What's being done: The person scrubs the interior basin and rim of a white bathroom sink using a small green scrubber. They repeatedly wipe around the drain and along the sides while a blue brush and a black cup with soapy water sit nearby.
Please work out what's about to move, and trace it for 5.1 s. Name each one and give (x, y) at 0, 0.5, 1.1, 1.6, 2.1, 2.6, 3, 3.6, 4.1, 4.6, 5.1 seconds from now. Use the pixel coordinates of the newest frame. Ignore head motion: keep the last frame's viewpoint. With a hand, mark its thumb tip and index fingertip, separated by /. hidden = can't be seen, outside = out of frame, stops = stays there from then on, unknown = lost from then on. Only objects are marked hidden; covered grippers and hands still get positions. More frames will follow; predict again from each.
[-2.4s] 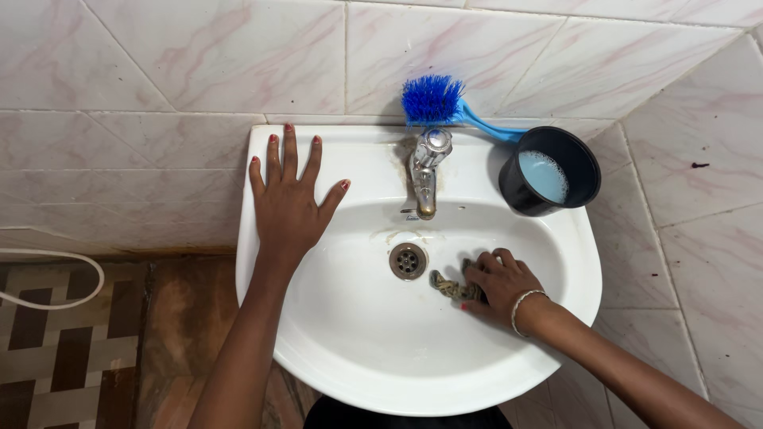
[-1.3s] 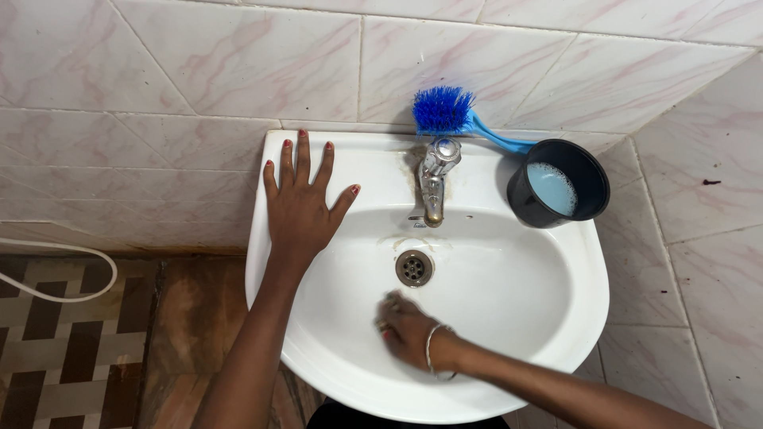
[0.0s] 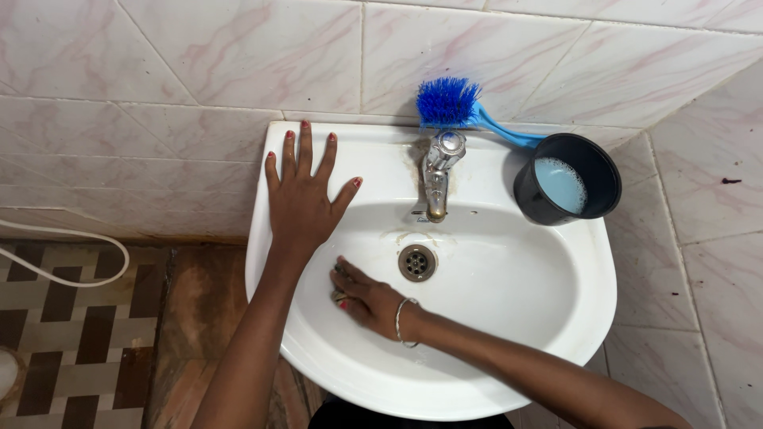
green and tan scrubber cloth: (343, 287) (322, 313) (338, 320) (457, 268) (371, 267) (384, 159) (384, 180) (391, 163) (327, 172) (329, 179) (366, 172)
left hand: (357, 181)/(331, 138) (355, 181)/(332, 137) (355, 182)/(331, 137) (358, 182)/(332, 139) (352, 187)/(329, 148) (348, 190)/(329, 150) (355, 197)/(331, 153) (410, 190)/(414, 154) (330, 184)/(327, 150) (361, 209)/(349, 163) (385, 209)/(396, 172)
right hand: (355, 309)/(338, 278) (336, 339)/(321, 312) (358, 340)/(341, 316) (457, 297)/(446, 269) (366, 275)/(357, 250) (359, 188)/(361, 153) (408, 226)/(411, 179) (449, 205)/(462, 166) stops

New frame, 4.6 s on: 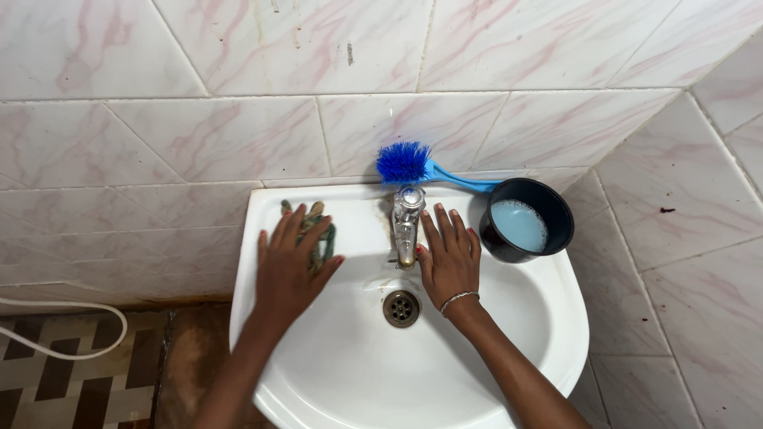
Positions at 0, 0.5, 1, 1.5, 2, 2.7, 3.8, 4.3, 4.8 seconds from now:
green and tan scrubber cloth: (310, 234) (343, 225) (335, 219) (336, 217) (377, 228) (370, 216) (343, 224) (347, 217) (286, 229)
left hand: (341, 258)/(327, 218) (362, 256)/(369, 223) (352, 237)/(346, 201) (352, 233)/(332, 211) (376, 246)/(377, 216) (366, 228)/(365, 200) (344, 240)/(350, 213) (353, 233)/(352, 207) (289, 249)/(289, 220)

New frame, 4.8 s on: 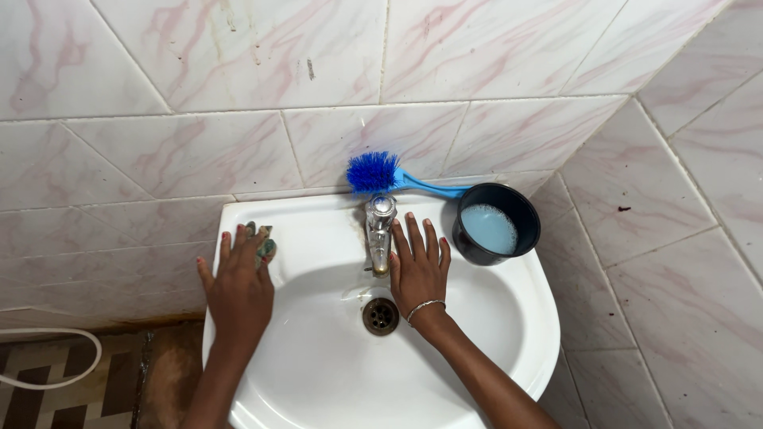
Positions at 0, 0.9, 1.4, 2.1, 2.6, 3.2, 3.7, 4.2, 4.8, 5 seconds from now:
green and tan scrubber cloth: (260, 243) (261, 249) (262, 231) (276, 228) (359, 210) (229, 266) (246, 221) (238, 293) (304, 218) (367, 215)
left hand: (262, 264)/(262, 234) (254, 270)/(264, 241) (253, 248)/(261, 218) (283, 238)/(272, 219) (339, 225)/(359, 201) (230, 283)/(228, 254) (244, 236)/(242, 213) (241, 312)/(237, 280) (307, 234)/(312, 214) (359, 232)/(367, 209)

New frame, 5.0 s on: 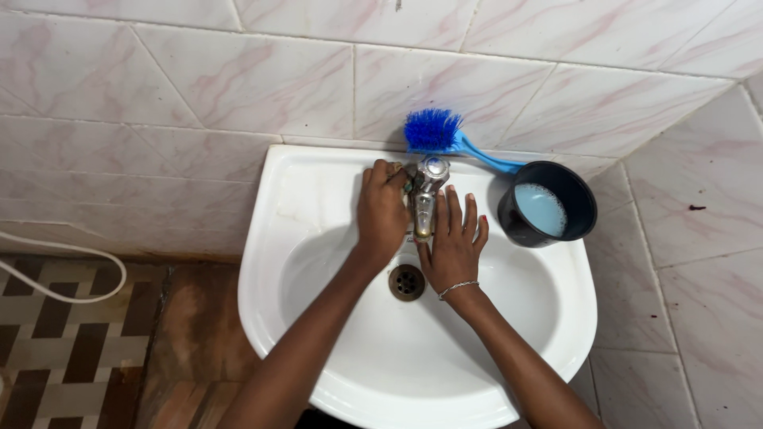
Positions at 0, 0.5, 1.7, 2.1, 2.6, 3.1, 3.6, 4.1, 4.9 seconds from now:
green and tan scrubber cloth: (407, 181) (307, 178) (317, 209) (308, 169) (405, 179) (304, 171) (403, 180) (312, 180) (307, 195)
left hand: (395, 198)/(407, 174) (297, 189)/(309, 171) (309, 227)/(319, 202) (302, 179)/(309, 161) (387, 185)/(404, 166) (299, 179)/(305, 166) (394, 183)/(405, 170) (306, 188)/(322, 173) (317, 211)/(307, 179)

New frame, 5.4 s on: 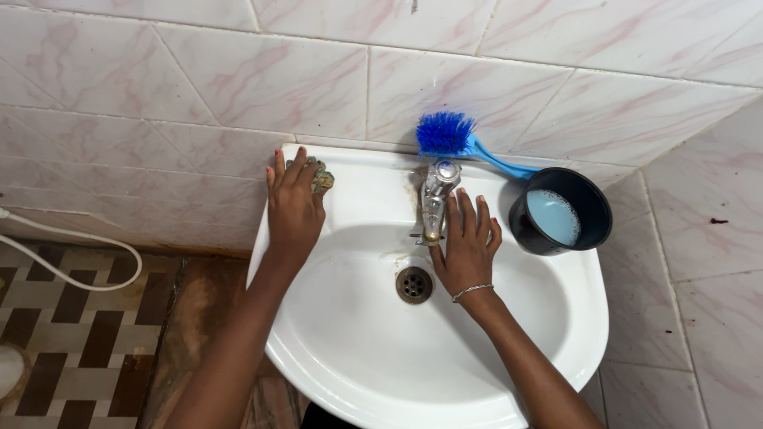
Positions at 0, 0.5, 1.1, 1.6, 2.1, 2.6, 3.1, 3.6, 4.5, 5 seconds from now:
green and tan scrubber cloth: (316, 176) (312, 202) (413, 193) (334, 180) (334, 181) (410, 182) (329, 183) (367, 186) (342, 177) (372, 217)
left hand: (319, 187)/(316, 166) (314, 221)/(315, 192) (400, 204)/(406, 170) (332, 196)/(333, 168) (327, 198)/(336, 172) (396, 204)/(409, 173) (319, 209)/(329, 178) (346, 216)/(361, 184) (328, 201)/(334, 168) (346, 248)/(361, 212)
right hand: (433, 244)/(453, 197) (432, 244)/(454, 197) (434, 246)/(453, 196) (436, 244)/(452, 196) (435, 244)/(451, 194) (437, 245)/(453, 195) (434, 242)/(451, 196) (442, 233)/(459, 195) stops

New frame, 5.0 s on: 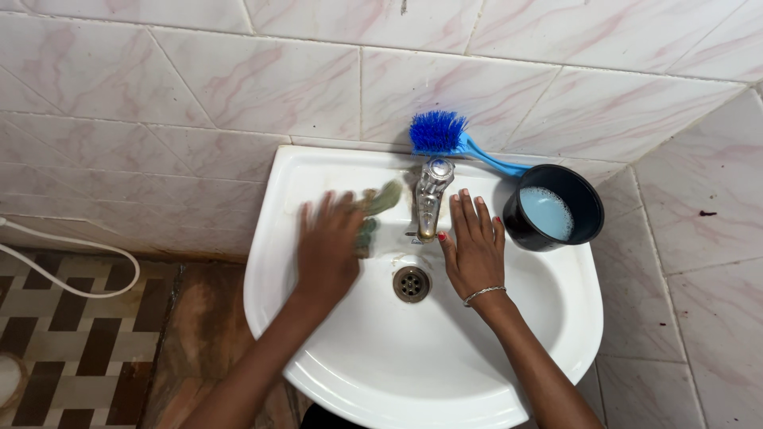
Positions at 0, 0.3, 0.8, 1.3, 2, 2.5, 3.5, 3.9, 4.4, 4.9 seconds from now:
green and tan scrubber cloth: (371, 214) (309, 187) (291, 225) (285, 238) (385, 181) (315, 175) (312, 188) (324, 219) (333, 202) (327, 180)
left hand: (345, 245)/(360, 210) (284, 203)/(296, 175) (276, 254)/(276, 220) (275, 279)/(269, 242) (376, 205)/(380, 152) (288, 191)/(294, 166) (291, 209)/(308, 177) (299, 258)/(315, 212) (308, 240)/(321, 194) (306, 201)/(314, 167)

